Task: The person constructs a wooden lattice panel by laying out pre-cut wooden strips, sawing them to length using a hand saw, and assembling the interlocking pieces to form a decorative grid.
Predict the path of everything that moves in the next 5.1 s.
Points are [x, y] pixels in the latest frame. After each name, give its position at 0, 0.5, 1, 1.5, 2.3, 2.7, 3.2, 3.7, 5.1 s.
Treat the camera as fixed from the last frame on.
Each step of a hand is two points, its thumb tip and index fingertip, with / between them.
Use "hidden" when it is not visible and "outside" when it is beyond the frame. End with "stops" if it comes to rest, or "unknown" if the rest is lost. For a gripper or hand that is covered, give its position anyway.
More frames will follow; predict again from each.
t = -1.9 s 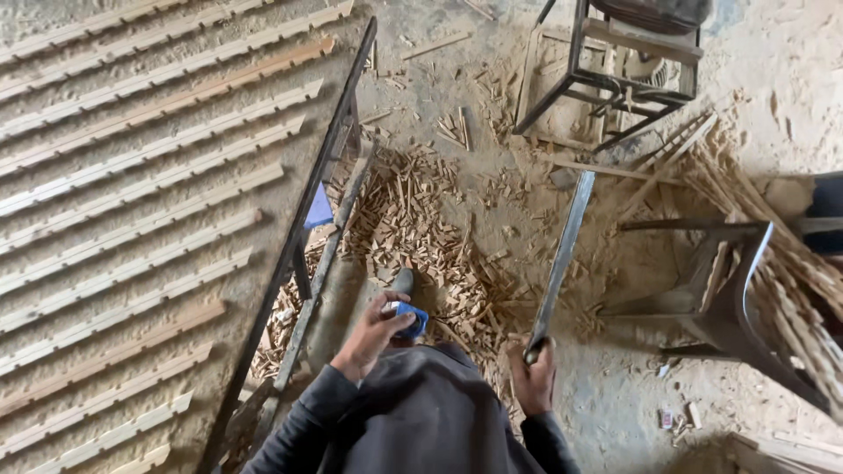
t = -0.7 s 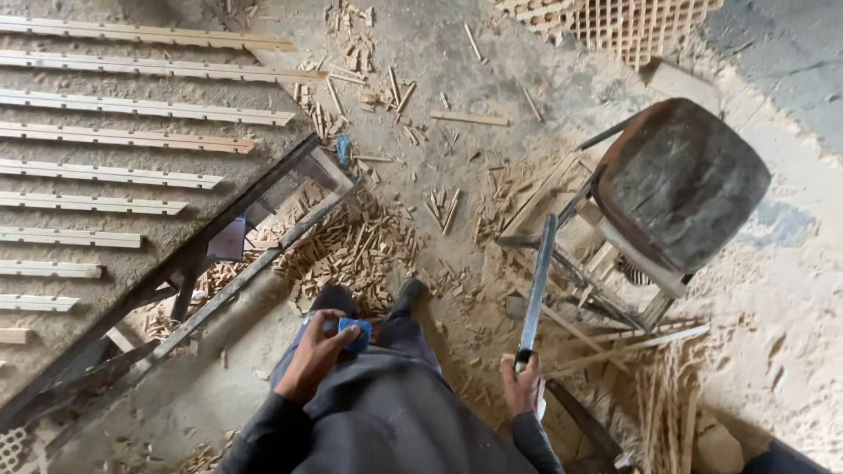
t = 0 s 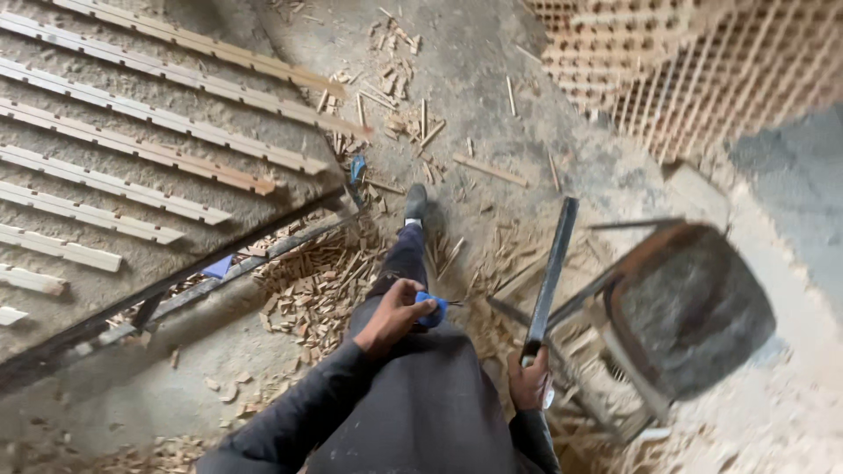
hand saw with white handle: [547, 292] [585, 149] [583, 66] [585, 89] outside outside outside outside outside
blue tape measure: [429, 309] [468, 150] [501, 132] [477, 116] [322, 58] [363, 89] [409, 25] outside outside
left hand: [434, 300]/[424, 291] [476, 138]/[462, 140] [496, 116]/[484, 128] [476, 117]/[458, 130] [323, 62]/[316, 84] [363, 89]/[364, 115] [412, 24]/[417, 49] outside [199, 6]/outside
right hand: [514, 353]/[519, 342] [570, 218]/[573, 212] [604, 119]/[616, 103] [587, 107]/[595, 110] outside outside outside outside outside/[307, 9]

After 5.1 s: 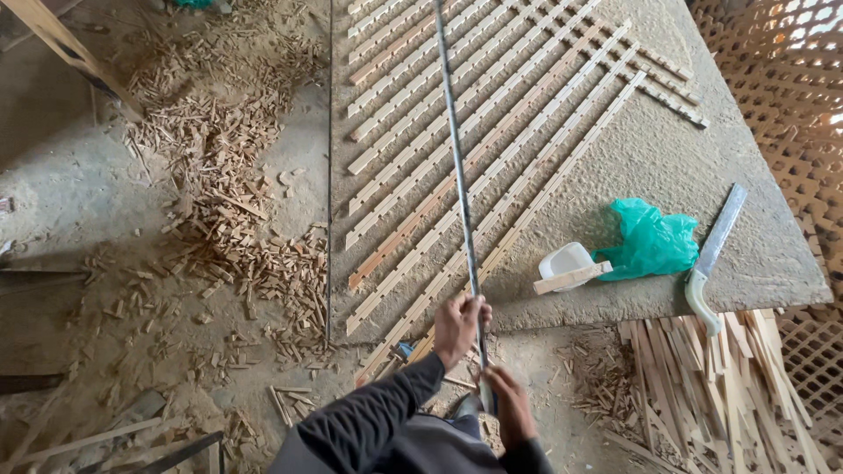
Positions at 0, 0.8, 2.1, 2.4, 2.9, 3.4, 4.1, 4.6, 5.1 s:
blue tape measure: [487, 392] [502, 452] [450, 272] [449, 278] [441, 394] [415, 417] [406, 415] stops
left hand: [477, 296]/[485, 303] [407, 19]/[387, 40] [338, 338]/[325, 312] [336, 341]/[323, 314] [332, 334]/[328, 324] [335, 334]/[329, 318] [333, 341]/[328, 327] stops
right hand: [485, 374]/[478, 375] [494, 437]/[489, 433] [442, 255]/[437, 261] [442, 262]/[439, 267] [428, 369]/[424, 378] [403, 391]/[398, 400] stops

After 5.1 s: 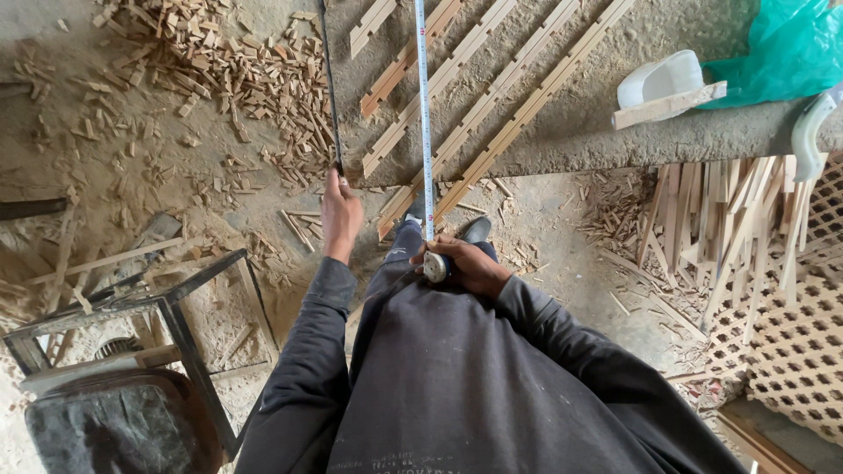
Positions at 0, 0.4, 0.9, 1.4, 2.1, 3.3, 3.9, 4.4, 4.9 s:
blue tape measure: [436, 266] [436, 266] [469, 237] [525, 137] [501, 186] [608, 368] [647, 365] [821, 240] outside
green plastic bag: [788, 53] [788, 53] [788, 53] [788, 53] [788, 53] [788, 53] [788, 53] [788, 53] [818, 28]
left hand: [341, 181]/[337, 169] [342, 183]/[339, 170] [344, 181]/[337, 171] [345, 180]/[339, 171] [346, 175]/[340, 166] [509, 263]/[478, 231] [735, 264]/[746, 219] [826, 187]/outside [798, 84]/[837, 35]
right hand: [427, 244]/[422, 252] [426, 242]/[420, 252] [462, 215]/[453, 216] [528, 124]/[519, 128] [497, 174]/[491, 176] [613, 345]/[599, 355] [658, 341]/[650, 342] outside/[830, 212] outside

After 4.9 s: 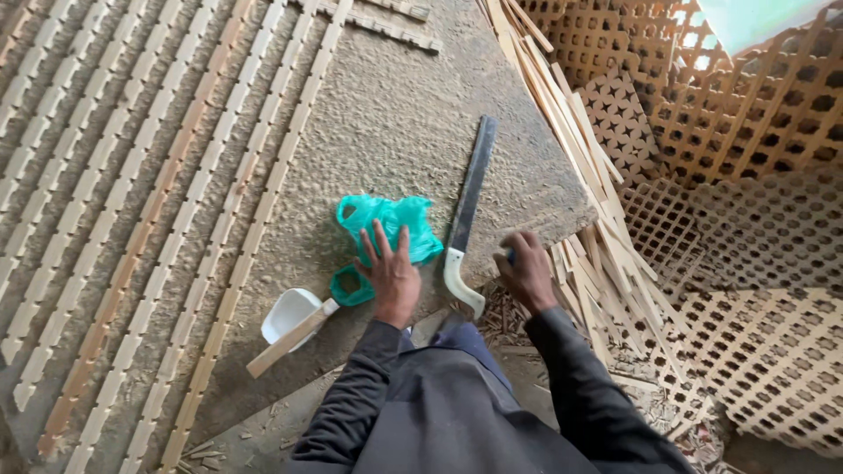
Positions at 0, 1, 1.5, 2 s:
blue tape measure: [508, 255] [516, 210] stops
green plastic bag: [389, 233] [532, 309] [622, 265] [641, 176]
left hand: [410, 268]/[405, 232] [506, 293]/[497, 271] [520, 296]/[509, 278] [470, 301]/[453, 285]
right hand: [494, 259]/[502, 245] [533, 334]/[510, 290] [613, 264]/[617, 252] [493, 308]/[499, 286]

